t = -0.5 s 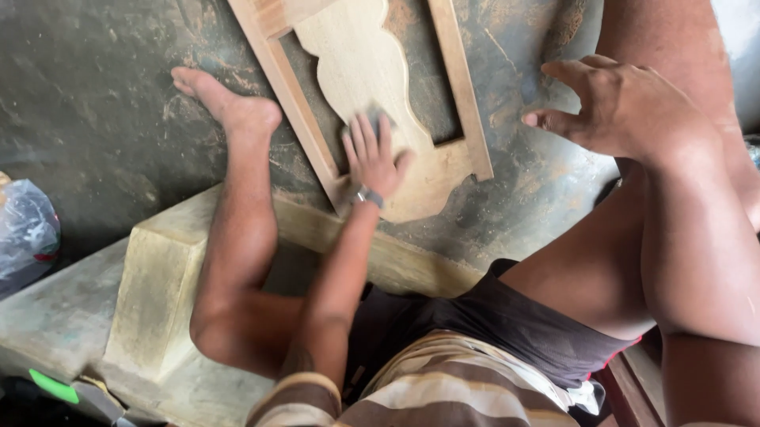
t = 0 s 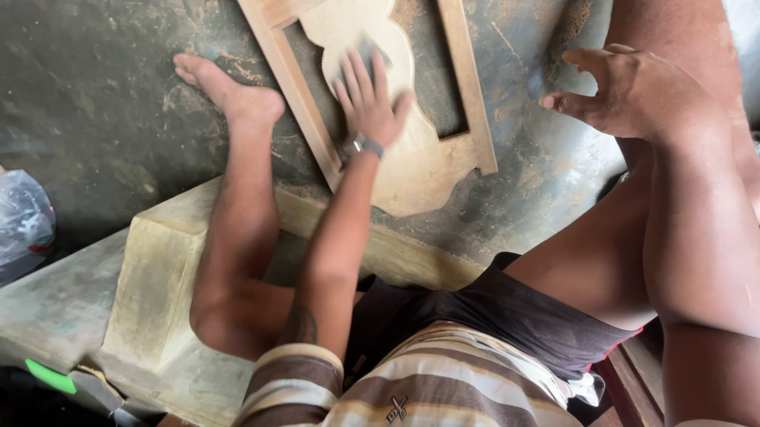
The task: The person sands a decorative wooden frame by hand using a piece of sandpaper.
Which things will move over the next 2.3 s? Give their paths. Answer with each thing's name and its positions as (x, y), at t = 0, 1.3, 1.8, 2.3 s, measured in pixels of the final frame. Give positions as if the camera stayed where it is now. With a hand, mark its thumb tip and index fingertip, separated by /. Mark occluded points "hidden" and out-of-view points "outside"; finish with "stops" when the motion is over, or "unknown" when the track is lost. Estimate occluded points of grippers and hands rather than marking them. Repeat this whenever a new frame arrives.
small grey piece of sandpaper: (367, 64) (365, 49) (396, 109) hidden
left hand: (409, 91)/(375, 55) (415, 81)/(373, 43) (440, 134)/(405, 99) (204, 73)/(201, 88)
right hand: (545, 103)/(567, 61) (550, 119)/(570, 66) (554, 97)/(574, 59) (587, 124)/(610, 71)

